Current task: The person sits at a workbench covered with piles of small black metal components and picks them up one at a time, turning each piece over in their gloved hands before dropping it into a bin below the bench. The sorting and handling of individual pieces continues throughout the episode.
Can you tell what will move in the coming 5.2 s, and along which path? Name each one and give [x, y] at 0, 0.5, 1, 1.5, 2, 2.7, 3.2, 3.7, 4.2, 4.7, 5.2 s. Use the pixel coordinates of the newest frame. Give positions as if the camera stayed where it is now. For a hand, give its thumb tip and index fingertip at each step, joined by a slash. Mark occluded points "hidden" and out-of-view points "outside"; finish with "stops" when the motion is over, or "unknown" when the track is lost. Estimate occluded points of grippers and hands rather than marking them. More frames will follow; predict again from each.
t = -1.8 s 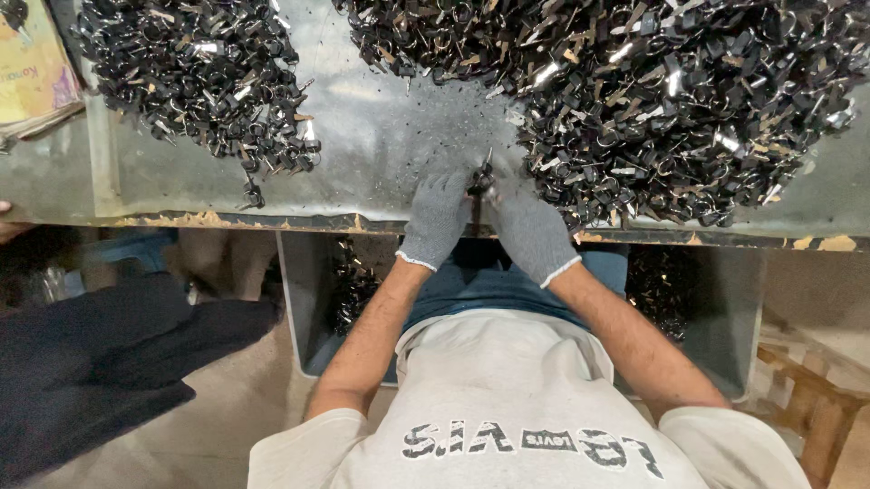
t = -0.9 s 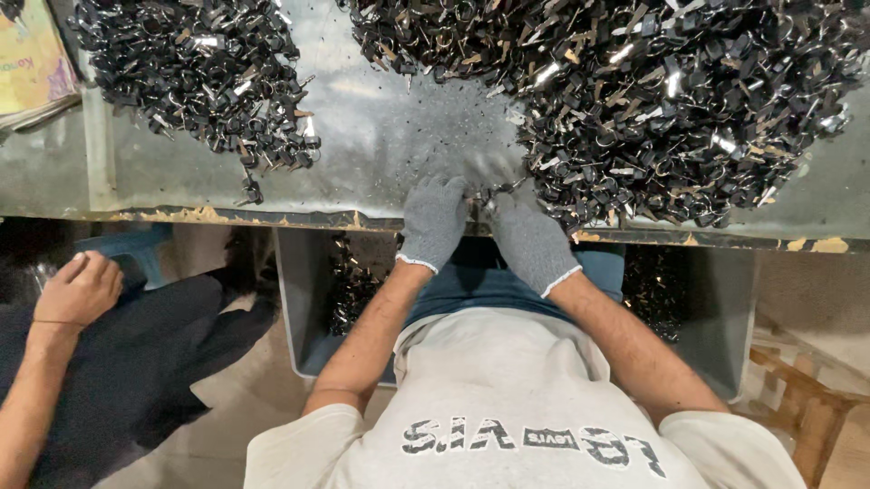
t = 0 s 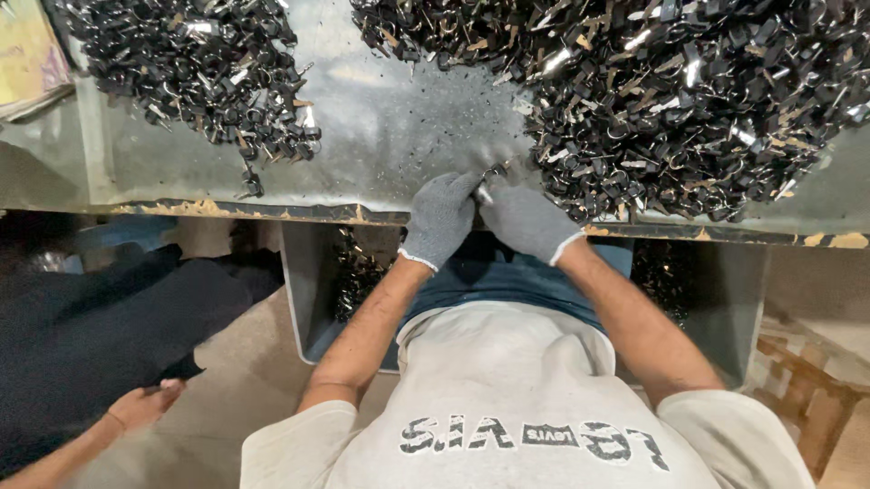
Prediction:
small silver lock cylinder: [485, 196] [493, 193] [498, 225] [497, 194] [494, 184] [490, 183] [490, 192] [494, 189] [498, 188] [499, 188] [492, 220]
black-headed keys on a ring: [489, 175] [310, 160] hidden hidden hidden hidden hidden hidden hidden hidden hidden
black-headed keys on a ring: hidden hidden [496, 160] [481, 181] [483, 170] [483, 168] [477, 167] [483, 171] [488, 177] [492, 178] hidden
left hand: [467, 199]/[475, 180] [475, 128]/[472, 112] [501, 170]/[501, 136] [471, 191]/[470, 173] [473, 188]/[475, 176] [474, 192]/[478, 180] [471, 192]/[487, 170] [473, 193]/[470, 186] [478, 197]/[475, 194] [475, 198]/[478, 189] [465, 179]/[476, 148]
right hand: [483, 212]/[485, 200] [498, 199]/[500, 160] [496, 227]/[499, 186] [498, 206]/[502, 177] [508, 201]/[513, 186] [499, 197]/[505, 165] [492, 200]/[499, 156] [496, 204]/[494, 163] [496, 205]/[493, 179] [504, 201]/[507, 195] [491, 235]/[497, 223]

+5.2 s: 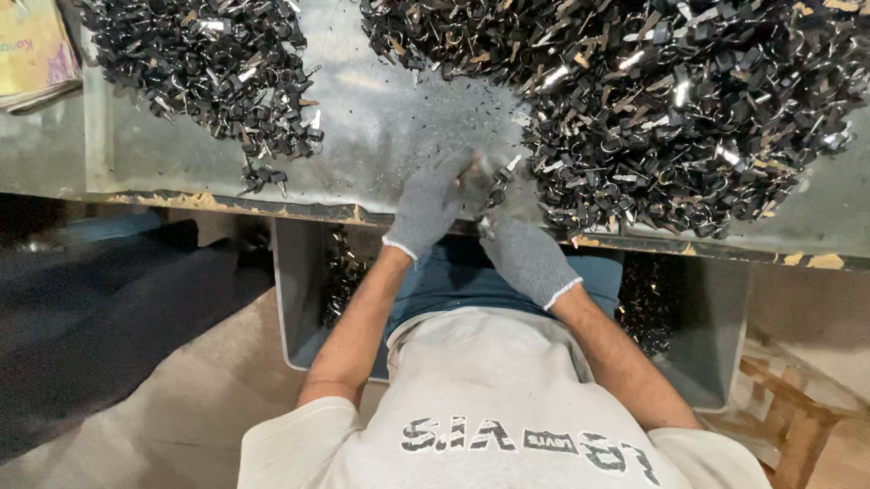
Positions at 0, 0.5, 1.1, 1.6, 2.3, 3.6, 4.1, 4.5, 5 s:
smaller pile of black-headed keys: [201, 65] [201, 65] [201, 65] [212, 87] [201, 79] [205, 64] [196, 57] [188, 50] [175, 39]
small silver lock cylinder: [487, 227] [505, 202] [496, 189] [502, 199] [509, 200] [517, 208] [516, 213] [513, 207] [508, 203]
black-headed keys on a ring: [499, 185] [481, 179] [492, 171] hidden hidden hidden hidden hidden hidden
left hand: [463, 184]/[475, 155] [475, 189]/[473, 167] [476, 192]/[478, 180] [331, 141]/[225, 135] [216, 102]/[110, 73] [121, 14]/[37, 4] unknown
right hand: [486, 242]/[492, 230] [507, 217]/[523, 194] [503, 206]/[515, 167] [498, 214]/[514, 215] [500, 208]/[515, 173] [506, 211]/[525, 208] [507, 216]/[524, 208] [504, 210]/[520, 206] [499, 209]/[515, 200]

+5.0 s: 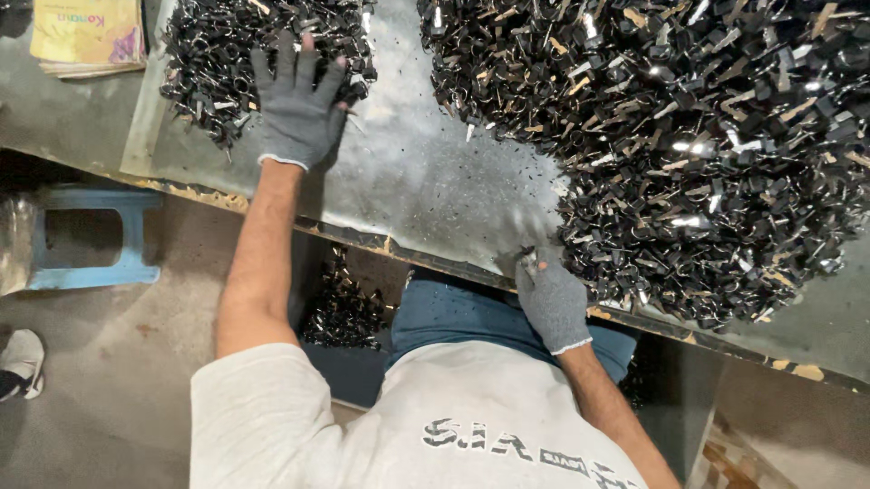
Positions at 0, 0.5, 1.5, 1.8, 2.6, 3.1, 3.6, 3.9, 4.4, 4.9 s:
smaller pile of black-headed keys: [265, 57] [265, 60] [286, 72] stops
small silver lock cylinder: [529, 261] [527, 260] [581, 306] [553, 260] [542, 270] [529, 270] hidden hidden hidden [526, 263]
black-headed keys on a ring: hidden hidden [580, 290] [548, 248] [528, 253] [520, 249] [518, 247] [516, 247] [515, 256] hidden
left hand: [359, 102]/[353, 46] [329, 108]/[319, 61] [553, 311]/[572, 284] [534, 274]/[549, 246] [513, 260]/[529, 235] [508, 259]/[518, 236] [503, 256]/[510, 246] [508, 257]/[514, 239] [500, 261]/[512, 244] [499, 262]/[510, 228]
right hand: [520, 265]/[535, 260] [518, 267]/[530, 262] [574, 311]/[590, 294] [545, 276]/[556, 264] [533, 280]/[550, 269] [527, 285]/[542, 266] [526, 273]/[533, 261] [528, 279]/[536, 269] [530, 274]/[536, 266] [523, 277]/[538, 247]

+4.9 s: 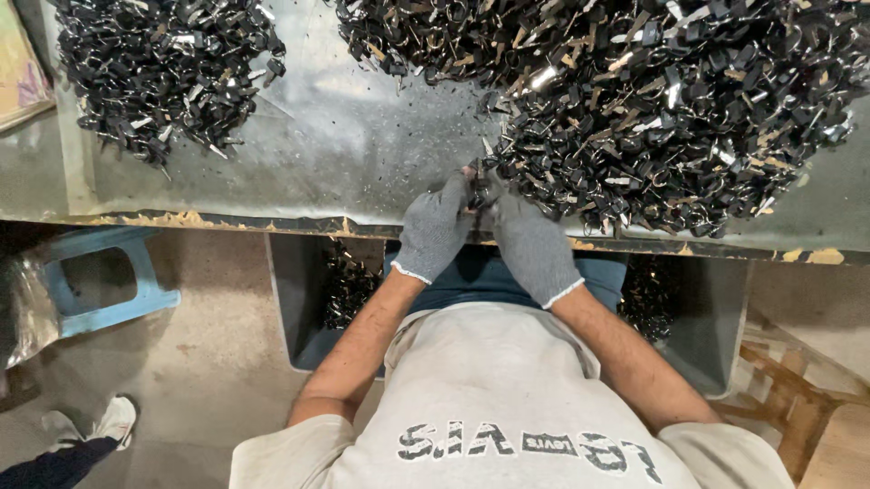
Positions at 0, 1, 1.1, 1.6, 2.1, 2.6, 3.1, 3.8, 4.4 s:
small silver lock cylinder: [493, 211] [494, 217] [494, 220] [509, 209] [489, 211] [480, 235] [499, 230] [509, 211] [488, 204]
black-headed keys on a ring: [478, 190] [487, 207] [487, 208] [471, 204] [481, 201] hidden hidden hidden hidden
left hand: [469, 215]/[470, 177] [474, 225]/[474, 209] [472, 222]/[472, 210] [468, 218]/[462, 210] [465, 224]/[467, 216] [461, 198]/[481, 175] [485, 206]/[491, 177] [474, 202]/[472, 174] [464, 212]/[469, 197]
right hand: [494, 225]/[502, 190] [493, 232]/[497, 218] [500, 232]/[505, 216] [504, 224]/[516, 214] [490, 226]/[496, 192] [479, 251]/[491, 242] [500, 242]/[512, 234] [505, 226]/[516, 214] [494, 215]/[504, 196]

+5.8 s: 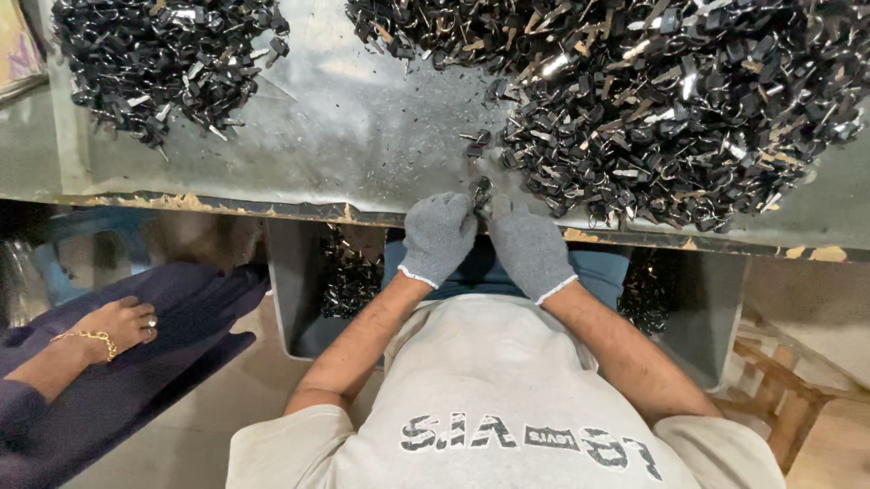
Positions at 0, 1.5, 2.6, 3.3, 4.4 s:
small silver lock cylinder: [487, 209] [489, 191] [488, 197] hidden [489, 210]
left hand: [470, 214]/[464, 211] [468, 199]/[470, 188] [471, 197]/[469, 182] [470, 196]/[472, 181] [464, 202]/[467, 184]
right hand: [499, 224]/[503, 198] [500, 209]/[506, 190] [486, 213]/[501, 194] [496, 203]/[501, 192] [499, 222]/[507, 212]

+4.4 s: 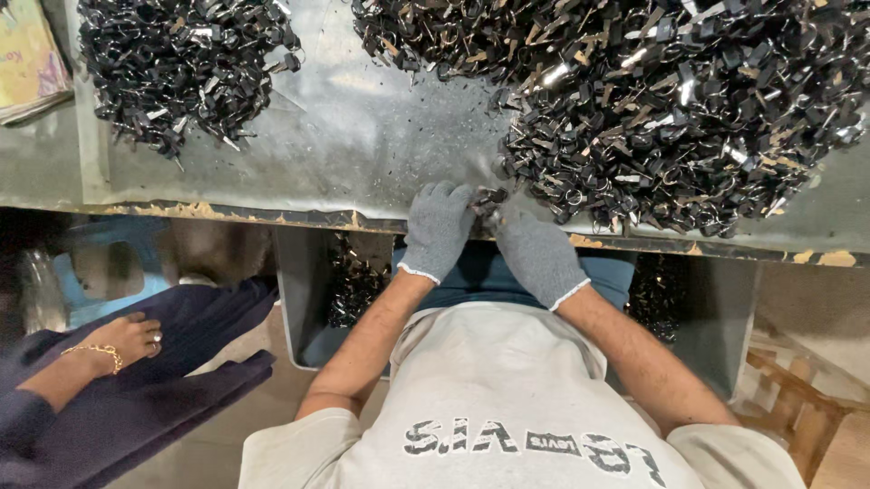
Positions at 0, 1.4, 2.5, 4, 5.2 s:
small silver lock cylinder: [493, 217] [495, 215] [510, 239] [499, 210] [494, 198]
black-headed keys on a ring: hidden [481, 164] [498, 220] hidden hidden
left hand: [469, 209]/[471, 192] [498, 173]/[491, 158] [476, 206]/[483, 198] [477, 204]/[477, 183] [474, 207]/[481, 192]
right hand: [503, 229]/[511, 219] [504, 229]/[510, 206] [512, 255]/[525, 232] [499, 220]/[514, 193] [503, 216]/[507, 203]

